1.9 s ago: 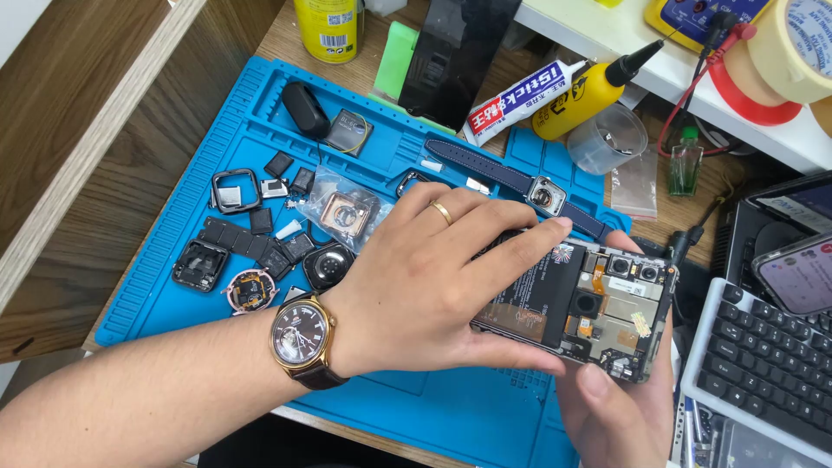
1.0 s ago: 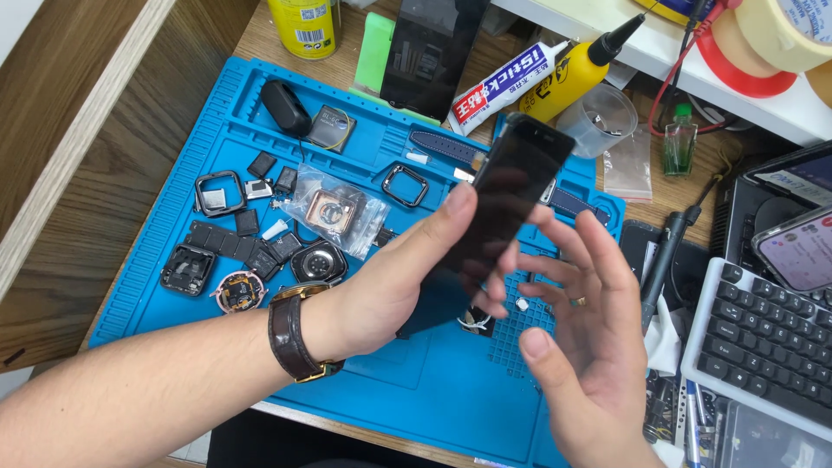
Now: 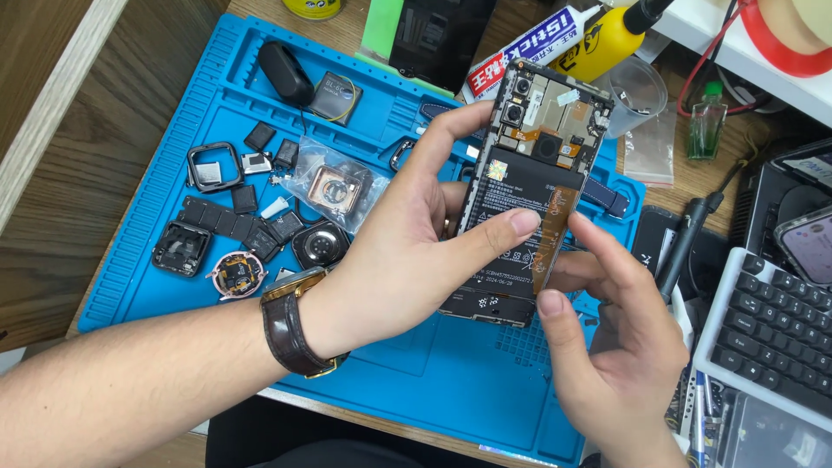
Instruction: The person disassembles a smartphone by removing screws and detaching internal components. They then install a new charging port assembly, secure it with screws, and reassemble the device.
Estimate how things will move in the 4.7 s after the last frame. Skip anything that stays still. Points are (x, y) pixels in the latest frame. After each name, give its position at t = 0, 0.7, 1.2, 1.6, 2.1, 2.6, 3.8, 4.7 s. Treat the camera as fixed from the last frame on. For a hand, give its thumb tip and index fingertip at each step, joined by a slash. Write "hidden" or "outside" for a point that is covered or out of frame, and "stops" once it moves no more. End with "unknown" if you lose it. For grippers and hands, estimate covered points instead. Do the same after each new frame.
opened smartphone: (526, 195) (418, 426) (387, 417) (387, 401) (390, 398) (407, 397) (388, 374) (384, 378)
black precision screwdriver: hidden hidden hidden hidden (749, 467) outside (514, 445) (481, 421)
black loudspeaker module: (489, 308) outside (456, 439) (456, 423) (450, 413) (470, 412) (433, 393) (430, 396)
left hand: (530, 217)/(505, 107) outside/(461, 424) outside/(427, 395) (387, 462)/(422, 384) (381, 450)/(428, 378) (410, 456)/(447, 373) (397, 416)/(391, 363) (404, 436)/(390, 367)
right hand: (550, 290)/(583, 221) (474, 428)/(442, 370) (671, 391)/(658, 390) (722, 453)/(710, 437) outside outside (479, 413)/(497, 406) (486, 449)/(480, 434)

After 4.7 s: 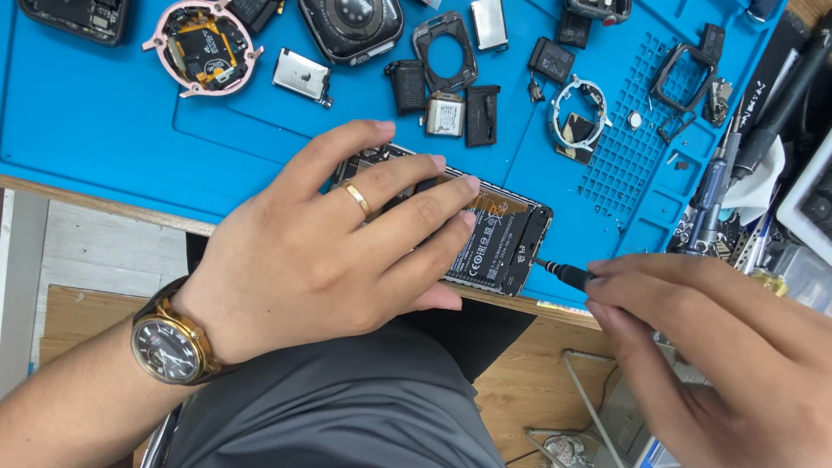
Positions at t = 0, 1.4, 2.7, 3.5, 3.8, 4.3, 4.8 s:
opened smartphone: (452, 229) (445, 212) (456, 210) (494, 226) (491, 228) (492, 230) (501, 229)
black precision screwdriver: (588, 279) (564, 327) (622, 332) (757, 378) (750, 376) (729, 369) (725, 366)
black loudspeaker module: (524, 251) (543, 253) (557, 228) hidden hidden hidden hidden
left hand: (481, 300)/(462, 214) (502, 333)/(480, 318) (545, 323)/(537, 303) (587, 309)/(579, 278) (585, 309)/(569, 288) (590, 293)/(563, 282) (605, 301)/(569, 286)
right hand: (596, 312)/(587, 295) (554, 371)/(571, 313) (638, 347)/(623, 331) (753, 385)/(772, 382) (745, 380)/(758, 381) (724, 373)/(737, 369) (719, 369)/(731, 370)

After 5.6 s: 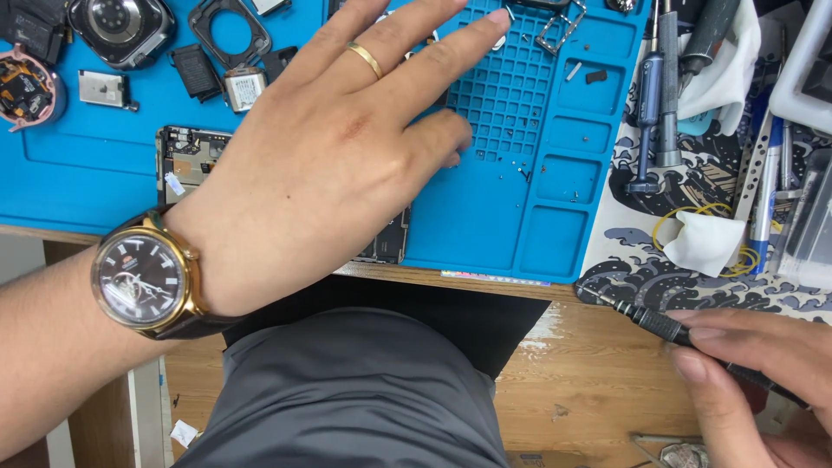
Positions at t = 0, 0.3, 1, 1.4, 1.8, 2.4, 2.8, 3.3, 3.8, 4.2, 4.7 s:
opened smartphone: (208, 162) (208, 162) (222, 155) (216, 151) (208, 169) (228, 184) (217, 174) (214, 170) (223, 167) (228, 173) (213, 169)
black precision screwdriver: (695, 341) (685, 360) (442, 196) (446, 187) (447, 208) (368, 187) (408, 189) (469, 177) (500, 232) (515, 246) (431, 149)
black loudspeaker module: hidden (366, 197) (329, 168) (323, 169) (324, 183) (355, 197) (337, 188) (333, 184) (339, 182) (342, 185) (329, 182)
left hand: (444, 134)/(418, 148) (300, 143)/(308, 120) (236, 258)/(204, 130) (233, 265)/(200, 134) (210, 270)/(198, 148) (231, 279)/(204, 157) (220, 273)/(205, 152) (218, 267)/(207, 151) (225, 265)/(210, 147) (233, 271)/(212, 148) (221, 271)/(206, 154)
right hand: (681, 347)/(698, 342) (654, 358)/(706, 341) (384, 193)/(457, 175) (385, 178)/(463, 165) (410, 207)/(469, 217) (394, 212)/(378, 181) (419, 205)/(404, 187) (458, 209)/(470, 166) (496, 246)/(473, 182) (507, 265)/(492, 156) (426, 176)/(439, 138)

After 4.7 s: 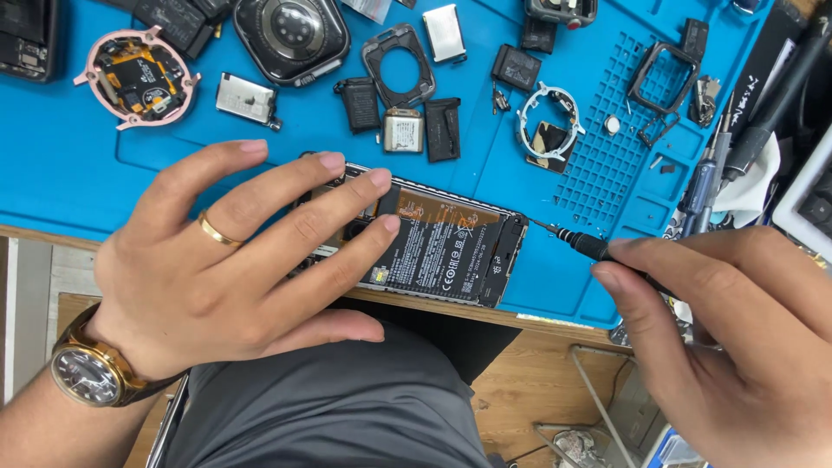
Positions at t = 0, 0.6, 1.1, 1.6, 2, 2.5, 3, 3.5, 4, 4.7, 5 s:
black precision screwdriver: (611, 254) (566, 234) (582, 239) (656, 231) (572, 237) (667, 252) (659, 278) (630, 297) (531, 291) (534, 251) (534, 291)
right hand: (601, 275)/(622, 247) (597, 275)/(613, 248) (610, 272)/(586, 254) (677, 264)/(654, 193) (555, 233)/(529, 211) (639, 227)/(637, 215) (617, 254)/(610, 239) (645, 322)/(656, 294) (557, 266)/(521, 249) (556, 252)/(516, 249) (546, 248)/(538, 245)

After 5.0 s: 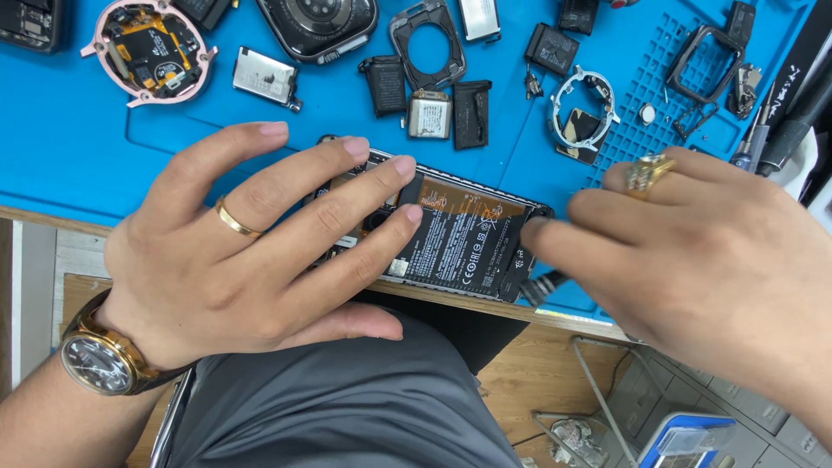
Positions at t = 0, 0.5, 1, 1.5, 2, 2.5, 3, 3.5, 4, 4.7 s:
opened smartphone: (426, 225) (427, 231) (427, 230) (428, 234) (441, 246) (418, 249) (413, 239) (410, 236) (413, 236) (425, 241)
black precision screwdriver: (546, 286) (605, 255) (606, 238) (712, 338) (581, 370) (731, 269) (761, 231) stops
black loudspeaker module: (520, 263) (526, 256) (536, 254) (597, 305) (576, 287) stops
left hand: (415, 339)/(410, 205) (426, 313)/(410, 200) (433, 291)/(413, 196) (427, 296)/(410, 198) (424, 312)/(443, 201) (395, 297)/(411, 193) (384, 286)/(406, 189) (383, 281)/(404, 192) (394, 296)/(409, 195) (406, 314)/(426, 204)
right hand: (561, 242)/(553, 239) (517, 308)/(560, 209) (519, 297)/(582, 211) (587, 322)/(654, 266) (644, 329)/(615, 333) outside outside outside outside outside

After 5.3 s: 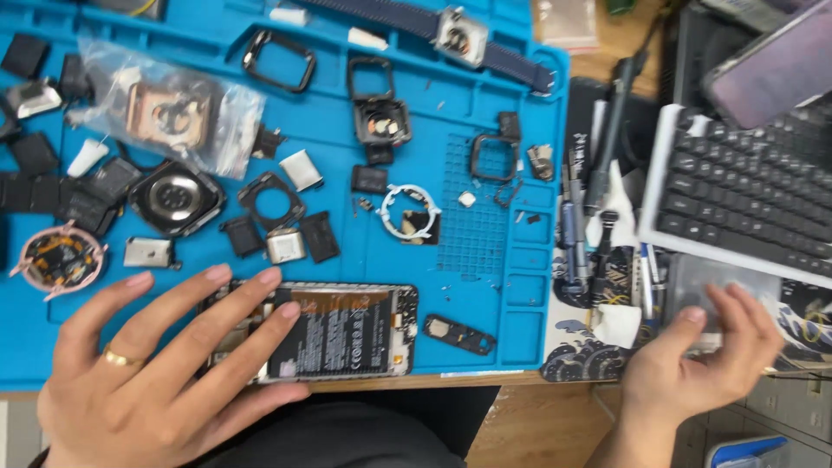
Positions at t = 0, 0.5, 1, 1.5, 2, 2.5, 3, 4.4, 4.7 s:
opened smartphone: (307, 333) (300, 322) (300, 321) (303, 321) (305, 323) (303, 333) (316, 336) (272, 347) (272, 345)
metal tweezers: hidden hidden hidden hidden hidden hidden hidden (568, 327) (706, 311)
left hand: (307, 392)/(292, 304) (309, 379)/(284, 295) (304, 371)/(286, 295) (314, 374)/(288, 297) (319, 383)/(290, 300) (299, 394)/(288, 310) (394, 419)/(400, 340) (351, 415)/(365, 377) (356, 432)/(371, 381)
right hand: (703, 309)/(709, 289) (667, 358)/(662, 358) (411, 405)/(416, 324) (451, 396)/(423, 324) (434, 397)/(416, 321) (395, 431)/(397, 329) (642, 287)/(643, 290) (576, 350)/(579, 310) (750, 330)/(734, 299)

